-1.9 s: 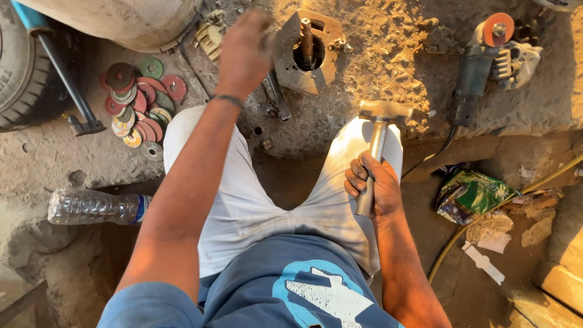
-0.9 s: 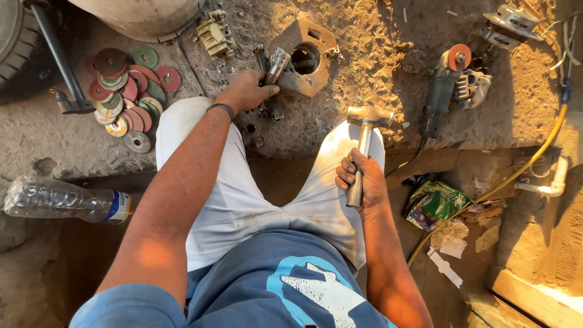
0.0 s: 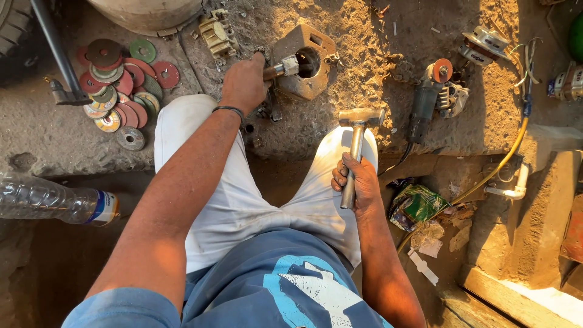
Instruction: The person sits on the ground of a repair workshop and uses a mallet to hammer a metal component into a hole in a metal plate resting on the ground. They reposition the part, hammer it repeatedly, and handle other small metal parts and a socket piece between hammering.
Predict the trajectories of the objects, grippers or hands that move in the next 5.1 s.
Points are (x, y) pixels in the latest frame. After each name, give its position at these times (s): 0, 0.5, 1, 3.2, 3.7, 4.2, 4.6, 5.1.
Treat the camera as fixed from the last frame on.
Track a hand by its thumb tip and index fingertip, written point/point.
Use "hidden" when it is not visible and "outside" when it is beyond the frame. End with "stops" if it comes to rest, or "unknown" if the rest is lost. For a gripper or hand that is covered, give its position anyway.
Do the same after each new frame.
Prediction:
steel hammer: (356, 145) (356, 145) (358, 143) (318, 104) (512, 155) (398, 65) (303, 93) (322, 91)
left hand: (269, 85)/(259, 72) (268, 80)/(263, 73) (260, 73)/(265, 68) (268, 92)/(265, 87) stops
right hand: (349, 153)/(347, 161) (348, 152)/(347, 160) (350, 154)/(347, 163) (303, 124)/(308, 127) (419, 82)/(422, 82) (370, 98)/(363, 100) (298, 114)/(308, 122) (563, 64)/(519, 85)

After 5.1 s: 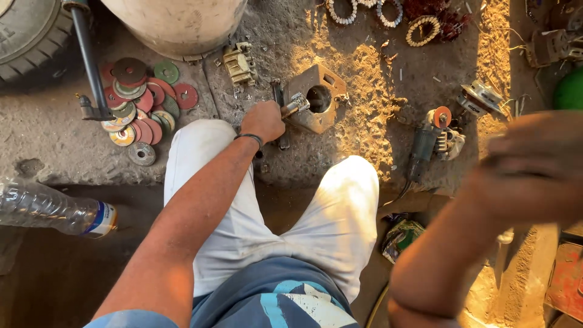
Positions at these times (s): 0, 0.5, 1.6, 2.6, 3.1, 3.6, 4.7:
steel hammer: (332, 126) (346, 126) hidden (317, 139) (345, 128) (338, 129) (344, 124)
metal shaft with silver ribbed end: (291, 108) (294, 106) (294, 111) (283, 94) (274, 73) (268, 64) (283, 93)
left hand: (275, 122)/(276, 119) (278, 122)/(277, 120) (277, 126)/(277, 124) (283, 108)/(277, 103) (282, 88)/(273, 92) (277, 78)/(266, 86) (286, 102)/(277, 107)
right hand: (561, 139)/(521, 150) (327, 159)/(335, 164) unknown

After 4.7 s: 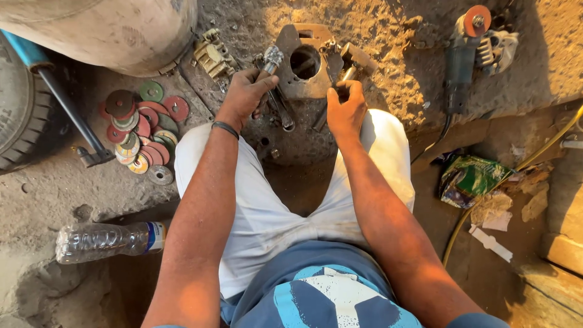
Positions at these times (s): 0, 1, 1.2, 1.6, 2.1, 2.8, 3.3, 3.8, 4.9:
steel hammer: (346, 78) (344, 80) (350, 77) (338, 97) (309, 93) (303, 117) (309, 115) (321, 114) (318, 114)
metal shaft with silver ribbed end: (268, 69) (279, 79) (280, 73) (281, 73) (277, 72) (272, 74) (273, 81) (277, 78) hidden
left hand: (274, 77)/(268, 86) (285, 94)/(280, 92) (276, 87)/(275, 78) (264, 88)/(268, 82) (267, 94)/(268, 87) (270, 88)/(261, 81) (264, 82)/(260, 81) (273, 78)/(264, 79) (262, 96)/(255, 88)
right hand: (331, 90)/(340, 88) (346, 88)/(359, 80) (350, 83)/(358, 81) (339, 98)/(335, 110) (315, 97)/(319, 104) (305, 111)/(308, 115) (300, 107)/(304, 107) (310, 106)/(317, 110) (306, 101)/(308, 112)

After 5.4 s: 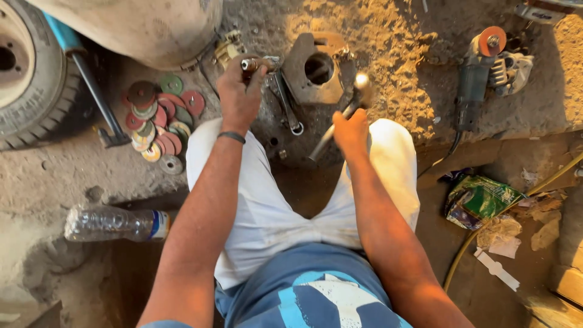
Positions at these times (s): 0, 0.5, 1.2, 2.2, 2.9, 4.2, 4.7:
steel hammer: (347, 109) (320, 119) stops
metal shaft with silver ribbed end: (258, 64) (272, 62) (283, 70) (287, 73) (289, 70) (284, 65) (283, 69)
dark pliers with teal handles: (281, 95) (262, 105) (305, 145) (288, 47) (297, 46) (275, 47) (282, 50)
left hand: (265, 69)/(257, 60) (278, 69)/(270, 56) (290, 75)/(281, 61) (296, 80)/(289, 65) (295, 79)/(290, 65) (277, 54)/(274, 59) (274, 49)/(273, 56)
right hand: (335, 111)/(344, 114) (278, 127)/(286, 112) (338, 157)/(336, 160) (316, 57)/(318, 54) (321, 48)/(322, 52) (316, 55)/(318, 51) (324, 56)/(329, 58)

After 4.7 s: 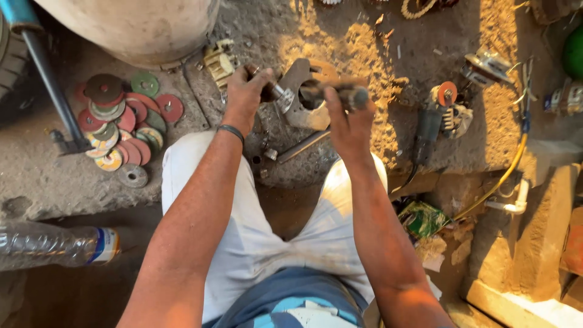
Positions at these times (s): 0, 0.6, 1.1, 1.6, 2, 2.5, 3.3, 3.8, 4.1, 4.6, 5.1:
metal shaft with silver ribbed end: (272, 87) (274, 82) (285, 85) hidden hidden hidden (287, 104) (281, 95) (282, 96) (280, 94) (273, 88)
dark pliers with teal handles: (337, 95) (326, 90) (298, 93) (308, 98) (323, 107) (335, 121) (346, 121) (352, 111) (385, 100) (357, 95) (331, 109)
left hand: (267, 66)/(263, 73) (274, 46)/(273, 64) (284, 47)/(282, 72) (305, 65)/(302, 82) (323, 84)/(307, 91) (297, 89)/(286, 88) (291, 110)/(294, 94) (285, 104)/(285, 89) (284, 106)/(284, 88) (284, 102)/(282, 90) (276, 96)/(274, 84)
right hand: (329, 89)/(331, 90) (376, 71)/(348, 78) (346, 69)/(335, 82) (337, 82)/(330, 88) (349, 93)/(342, 94) (325, 119)/(344, 110) (347, 115)/(356, 107) (350, 99)/(353, 98) (388, 103)/(393, 104) (366, 97)/(370, 99) (334, 102)/(340, 99)

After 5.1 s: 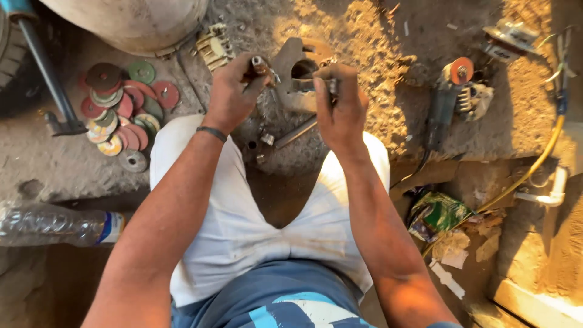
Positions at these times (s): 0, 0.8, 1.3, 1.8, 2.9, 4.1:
metal shaft with silver ribbed end: (263, 69) (275, 71) stops
dark pliers with teal handles: (319, 86) (315, 71) (335, 60) (323, 78) (295, 68) (319, 76)
left hand: (267, 77)/(264, 64) (278, 81)/(275, 67) (278, 83)/(274, 64) (282, 73)/(271, 59) (273, 53)/(268, 63) (269, 49)/(270, 57)
right hand: (322, 78)/(327, 74) (324, 68)/(327, 68) (336, 59)/(340, 59) (332, 72)/(336, 70) (294, 73)/(296, 62) (328, 70)/(335, 62)

